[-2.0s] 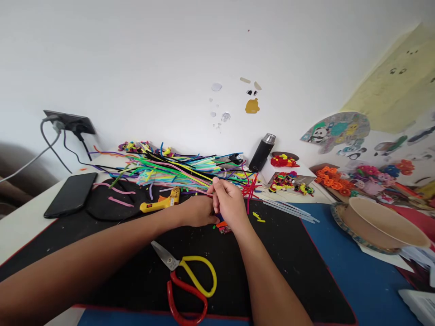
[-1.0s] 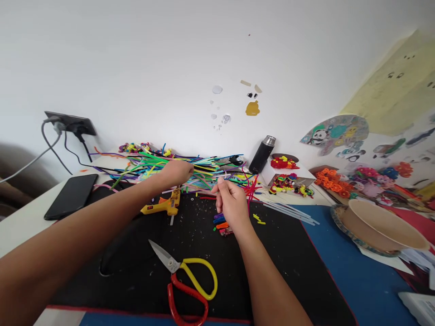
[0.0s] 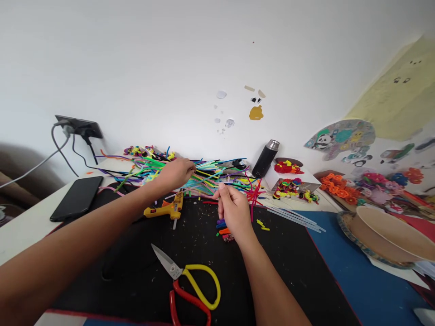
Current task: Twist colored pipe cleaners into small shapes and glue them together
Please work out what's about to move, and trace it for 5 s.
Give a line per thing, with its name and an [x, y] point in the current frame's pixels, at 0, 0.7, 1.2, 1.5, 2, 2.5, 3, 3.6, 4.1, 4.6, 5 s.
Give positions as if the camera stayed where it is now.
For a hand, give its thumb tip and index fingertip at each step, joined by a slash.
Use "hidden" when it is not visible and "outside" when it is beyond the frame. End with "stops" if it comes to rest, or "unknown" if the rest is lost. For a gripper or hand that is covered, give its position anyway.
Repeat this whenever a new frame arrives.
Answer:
left hand: [193, 171]/[194, 172] [189, 180]/[189, 182] [187, 181]/[191, 177] [190, 175]/[189, 178] [191, 175]/[191, 176] [202, 180]/[203, 179] [201, 176]/[201, 178] [200, 182]/[201, 185] [190, 173]/[190, 175] [186, 165]/[186, 164] [185, 164]/[187, 163]
right hand: [221, 183]/[214, 199] [216, 185]/[212, 201] [215, 186]/[210, 203] [214, 188]/[210, 203] [212, 189]/[208, 204] [222, 182]/[216, 199] [223, 182]/[217, 197] [222, 182]/[216, 198] [217, 184]/[212, 201] [212, 188]/[208, 204] [209, 191]/[205, 207]

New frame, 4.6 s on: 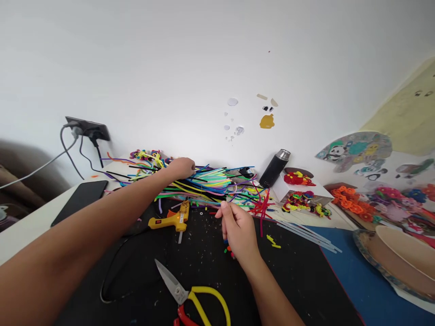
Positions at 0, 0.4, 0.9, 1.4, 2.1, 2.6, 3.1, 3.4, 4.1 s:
purple pipe cleaner: hidden hidden hidden hidden hidden hidden [198, 167] [216, 148] [238, 186]
blue pipe cleaner: hidden [196, 167] [196, 167] [196, 167] [203, 159] [194, 172] [194, 172] [194, 172] hidden
left hand: [193, 172]/[193, 171] [192, 170]/[193, 169] [203, 170]/[201, 170] [203, 165]/[202, 166] [216, 152]/[218, 150] [201, 170]/[199, 168] [197, 168]/[197, 169] [214, 150]/[216, 150] [231, 191]/[231, 192]
right hand: [224, 202]/[218, 218] [220, 204]/[214, 221] [223, 202]/[217, 218] [225, 201]/[219, 216] [221, 203]/[217, 219] [218, 206]/[214, 221] [209, 213]/[209, 225] [219, 205]/[214, 218] [223, 202]/[220, 205]

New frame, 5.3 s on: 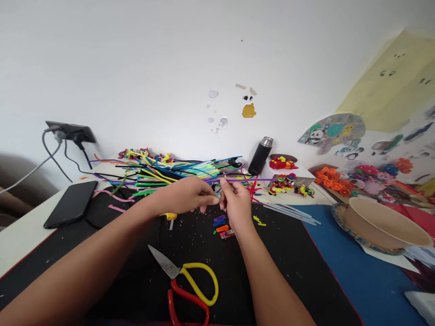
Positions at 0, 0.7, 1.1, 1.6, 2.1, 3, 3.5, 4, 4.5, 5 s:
purple pipe cleaner: [223, 180] [221, 181] [219, 183] [204, 187] [205, 187] [205, 174] [205, 168] [205, 167] [202, 170] [198, 175]
left hand: [221, 199]/[213, 207] [206, 161]/[204, 172] [212, 166]/[208, 177] [213, 172]/[208, 179] [214, 185]/[214, 186] [212, 172]/[204, 174] [214, 168]/[204, 170] [212, 166]/[204, 169] [207, 163]/[203, 167] [199, 156]/[201, 161]
right hand: [222, 178]/[220, 187] [219, 178]/[218, 187] [219, 178]/[221, 194] [198, 194]/[199, 205] [192, 202]/[194, 211] [200, 192]/[199, 201] [202, 190]/[203, 197] [204, 191]/[203, 198] [203, 192]/[201, 199] [200, 195]/[199, 203]

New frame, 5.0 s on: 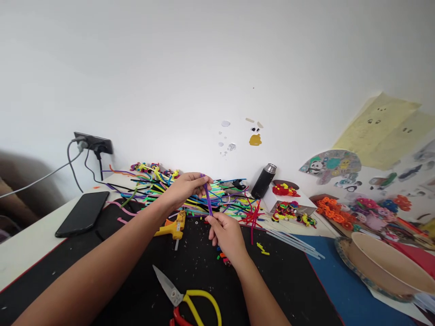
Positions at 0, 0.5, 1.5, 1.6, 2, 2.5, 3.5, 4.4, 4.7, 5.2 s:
purple pipe cleaner: [208, 197] [211, 211] [216, 221] [217, 221] [217, 221] [217, 222] [218, 221] [210, 191] stops
left hand: [213, 180]/[212, 184] [219, 190]/[219, 196] [223, 198]/[224, 207] [223, 197]/[225, 207] [224, 197]/[227, 208] [224, 198]/[228, 208] [226, 196]/[228, 208] [215, 176]/[215, 186] [213, 174]/[213, 183] [216, 191]/[218, 193]
right hand: [208, 216]/[206, 224] [210, 211]/[205, 220] [216, 208]/[208, 218] [217, 207]/[209, 218] [217, 208]/[208, 218] [216, 208]/[207, 221] [220, 206]/[207, 218] [215, 208]/[202, 219] stops

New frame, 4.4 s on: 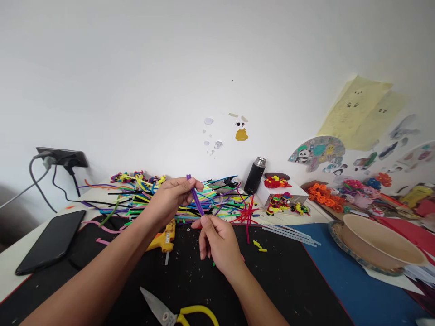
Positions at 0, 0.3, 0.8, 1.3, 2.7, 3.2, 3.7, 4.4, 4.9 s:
purple pipe cleaner: [196, 197] [194, 197] [196, 196] [201, 193] [198, 194] [191, 199] [186, 203] [191, 232] [198, 239]
left hand: [199, 180]/[201, 189] [196, 177]/[199, 187] [201, 197]/[205, 197] [209, 201]/[202, 212] [207, 198]/[203, 205] [194, 184]/[195, 192] [196, 184]/[196, 194] [217, 214]/[221, 203] [219, 219]/[223, 208]
right hand: [203, 214]/[191, 227] [200, 217]/[190, 232] [203, 216]/[190, 228] [208, 214]/[192, 224] [204, 216]/[198, 233] [196, 223]/[194, 242] [186, 232]/[182, 246] [215, 209]/[214, 214] [215, 209]/[213, 214]

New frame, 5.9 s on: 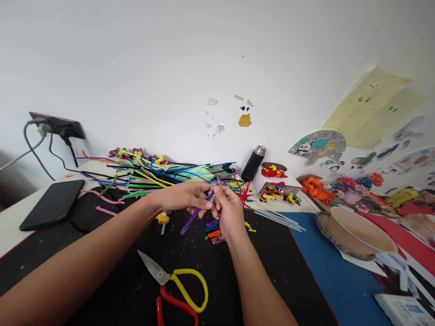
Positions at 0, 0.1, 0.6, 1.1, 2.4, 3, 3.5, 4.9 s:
purple pipe cleaner: [198, 211] [202, 206] [213, 198] [209, 199] [200, 215] [204, 192] [200, 189] [192, 178]
left hand: [216, 206]/[221, 203] [217, 209]/[220, 209] [209, 213]/[212, 216] [205, 215]/[198, 220] [209, 198]/[204, 208] [207, 180]/[197, 187] [206, 179]/[195, 185] [196, 170]/[191, 174]
right hand: [216, 186]/[214, 191] [221, 184]/[219, 190] [231, 181]/[229, 186] [226, 183]/[225, 189] [214, 186]/[209, 192] [215, 185]/[206, 188] [200, 194]/[197, 204] [196, 195]/[193, 208]

